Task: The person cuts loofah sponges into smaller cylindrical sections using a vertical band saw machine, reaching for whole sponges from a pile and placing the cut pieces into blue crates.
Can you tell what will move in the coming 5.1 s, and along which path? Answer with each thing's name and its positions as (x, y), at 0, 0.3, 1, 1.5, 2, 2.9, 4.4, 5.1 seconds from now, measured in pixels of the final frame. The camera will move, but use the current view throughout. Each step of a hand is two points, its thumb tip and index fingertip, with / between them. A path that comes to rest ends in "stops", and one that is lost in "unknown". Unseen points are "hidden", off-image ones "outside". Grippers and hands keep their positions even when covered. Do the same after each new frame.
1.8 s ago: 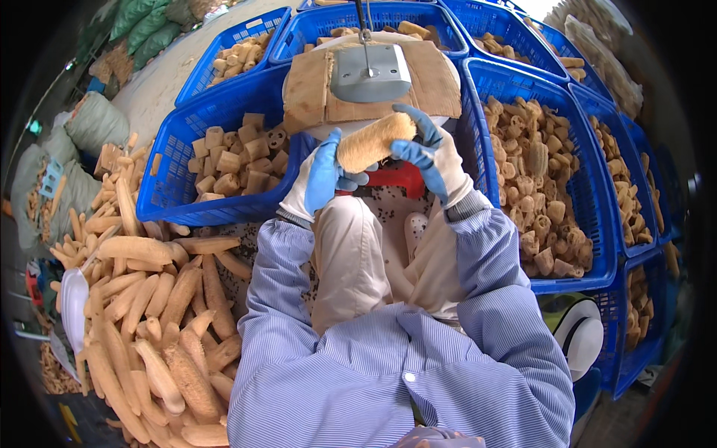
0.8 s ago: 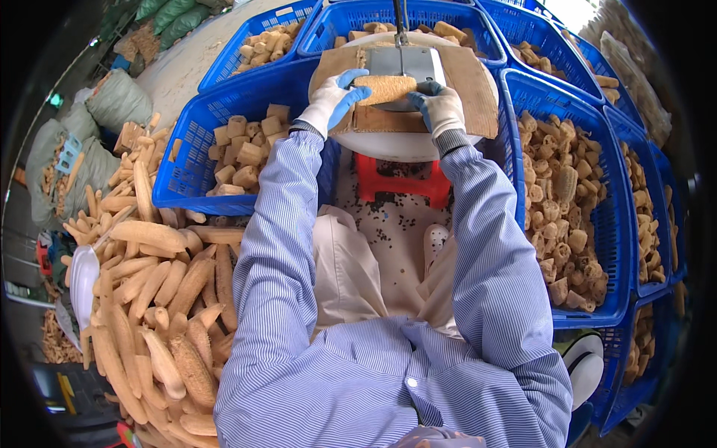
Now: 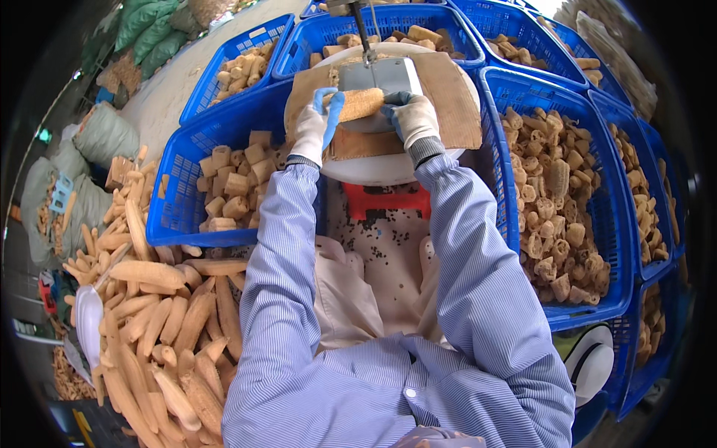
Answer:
medium-length tan loofah section: (356, 105) (358, 101) (357, 91) (359, 128) (426, 186) (306, 379) hidden hidden
small loofah end offcut: hidden hidden (378, 86) (385, 103) hidden hidden hidden hidden
short cylindrical loofah piece: hidden hidden hidden hidden hidden hidden (276, 336) (288, 267)
left hand: (343, 99)/(335, 95) (344, 89)/(335, 95) (334, 84)/(335, 84) (327, 115)/(337, 121) (409, 178)/(435, 186) (252, 316)/(253, 308) (286, 329)/(279, 343) (285, 272)/(266, 279)
right hand: (382, 109)/(385, 103) (381, 105)/(385, 102) (387, 97)/(383, 94) (386, 103)/(391, 109) (544, 239)/(550, 222) (562, 95)/(553, 82) unknown

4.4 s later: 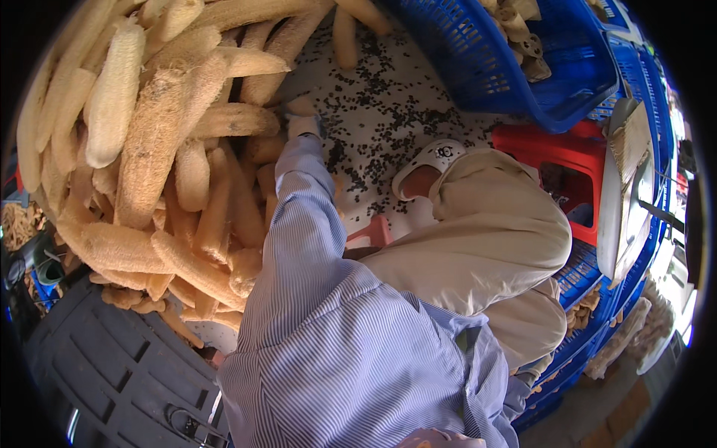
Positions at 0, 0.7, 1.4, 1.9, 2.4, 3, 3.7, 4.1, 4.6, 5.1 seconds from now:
short cylindrical loofah piece: (299, 108) (411, 82) (431, 109) (443, 114) (532, 23) hidden hidden hidden hidden hidden
short cylindrical loofah piece: (264, 149) (264, 149) (264, 149) (264, 149) (264, 149) (288, 144) (421, 106) (437, 127) (515, 33) hidden
left hand: (317, 113)/(288, 115) (404, 81)/(373, 59) (415, 113)/(396, 87) (438, 128)/(424, 105) (541, 68)/(498, 8) (293, 145)/(265, 136) (402, 117)/(387, 83) (437, 139)/(430, 110) (410, 123)/(368, 74) (286, 116)/(260, 140)

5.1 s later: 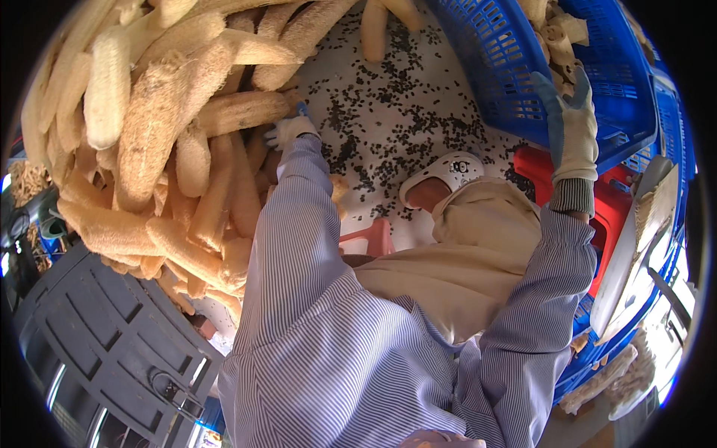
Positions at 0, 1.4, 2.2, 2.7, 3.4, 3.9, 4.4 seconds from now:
short wide loofah piece: hidden (461, 99) (573, 102) hidden hidden hidden hidden
short rounded loofah piece: (304, 176) (304, 176) (304, 176) (318, 168) (416, 113) (585, 110) (585, 110)
tapered tan loofah section: hidden (376, 77) (376, 77) (376, 77) (376, 77) (376, 77) (404, 75)
left hand: (300, 104)/(271, 125) (432, 130)/(421, 98) (421, 84)/(438, 41) (331, 145)/(299, 130) (391, 134)/(405, 96) (412, 102)/(418, 73) (401, 85)/(403, 72)
right hand: (533, 72)/(575, 60) (463, 125)/(493, 65) (570, 99)/(551, 77) (591, 93)/(561, 76) (415, 139)/(444, 97) (512, 117)/(562, 96) (498, 122)/(557, 95)

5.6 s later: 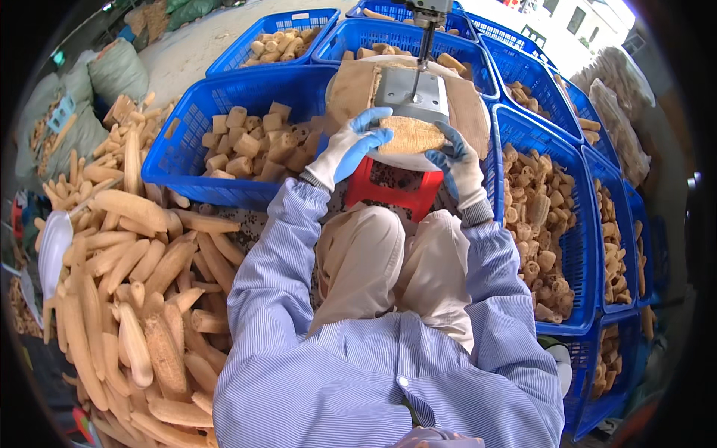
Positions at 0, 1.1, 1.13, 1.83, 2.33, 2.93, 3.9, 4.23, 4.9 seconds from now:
tapered tan loofah section: (410, 136) (405, 97) (404, 96) (404, 89) (309, 73) hidden hidden hidden hidden
short cylindrical loofah piece: (254, 355) (254, 355) (254, 355) (254, 355) (254, 355) (254, 355) (265, 332) (243, 270) (248, 236)
left hand: (390, 134)/(391, 117) (389, 92)/(386, 82) (390, 91)/(386, 82) (387, 72)/(378, 76) (308, 76)/(289, 80) (230, 328)/(225, 333) (264, 328)/(257, 329) (237, 283)/(230, 265) (218, 267)/(228, 245)
right hand: (428, 155)/(436, 127) (418, 110)/(423, 96) (418, 110)/(423, 96) (418, 94)/(421, 92) (476, 116)/(475, 111) (532, 210)/(533, 202) (299, 263)/(301, 250) (286, 253)/(272, 249) (255, 226)/(250, 212)

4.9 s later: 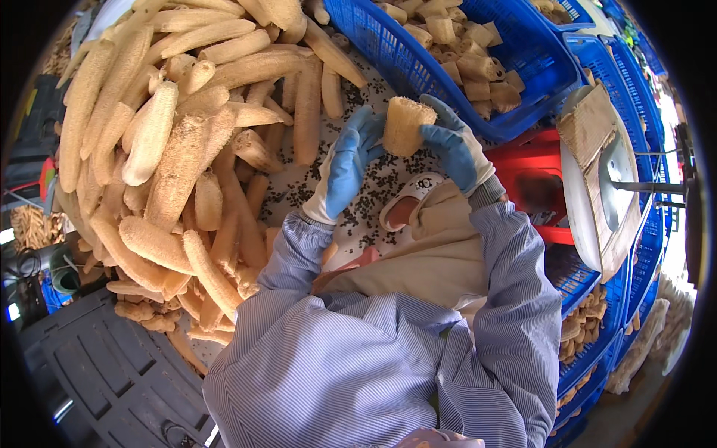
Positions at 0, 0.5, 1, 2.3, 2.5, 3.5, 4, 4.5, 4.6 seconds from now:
thick ridged loofah section: hidden hidden hidden (249, 337) (249, 337) (249, 337) (244, 294) (272, 231) (283, 215)
long whole loofah: hidden hidden (226, 343) (322, 88) hidden hidden hidden hidden hidden
thin curved whole loofah: hidden hidden hidden (237, 369) (237, 369) (242, 362) (245, 331) (240, 300) (240, 300)
left hand: (348, 129)/(368, 108) (250, 216)/(241, 189) (202, 343)/(200, 350) (345, 155)/(340, 144) (321, 223)/(332, 210) (269, 325)/(269, 330) (264, 289)/(256, 288) (327, 222)/(316, 197) (360, 207)/(329, 178)
right hand: (426, 124)/(423, 100) (478, 90)/(495, 84) (271, 282)/(268, 243) (436, 84)/(410, 39) (419, 111)/(410, 66) (458, 171)/(448, 141) (448, 174)/(440, 145) (359, 213)/(346, 151) (329, 217)/(326, 157)

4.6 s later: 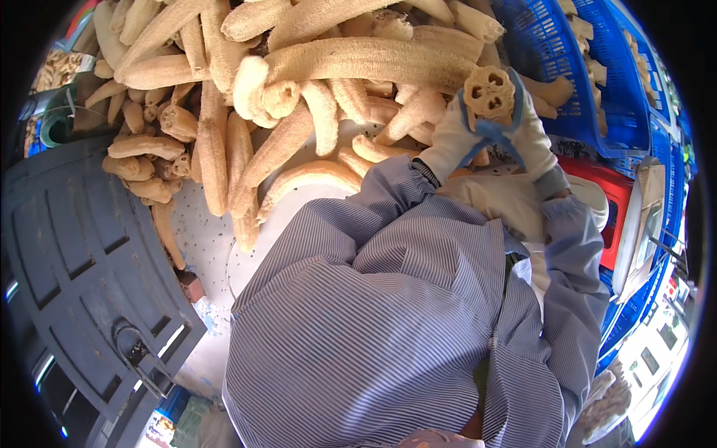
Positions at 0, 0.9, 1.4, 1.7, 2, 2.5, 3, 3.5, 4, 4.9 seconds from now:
thick ridged loofah section: (490, 92) (639, 177) (660, 296) (654, 313) (658, 320) (663, 273) (661, 251) (662, 245) stops
left hand: (496, 134)/(471, 93) (401, 111)/(397, 102) (566, 99)/(544, 100) (642, 287)/(658, 246) (646, 272)/(660, 249) (658, 240)/(664, 230) (657, 227)/(664, 210) (657, 222)/(665, 203) (659, 218)/(668, 211) (660, 204)/(662, 203)
right hand: (481, 125)/(506, 73) (645, 199)/(622, 144) (646, 287)/(655, 256) (620, 273)/(654, 279) (628, 290)/(656, 306) (643, 266)/(653, 264) (644, 248)/(650, 250) (642, 242)/(647, 243) (642, 238)/(646, 240) (646, 245)/(648, 241)

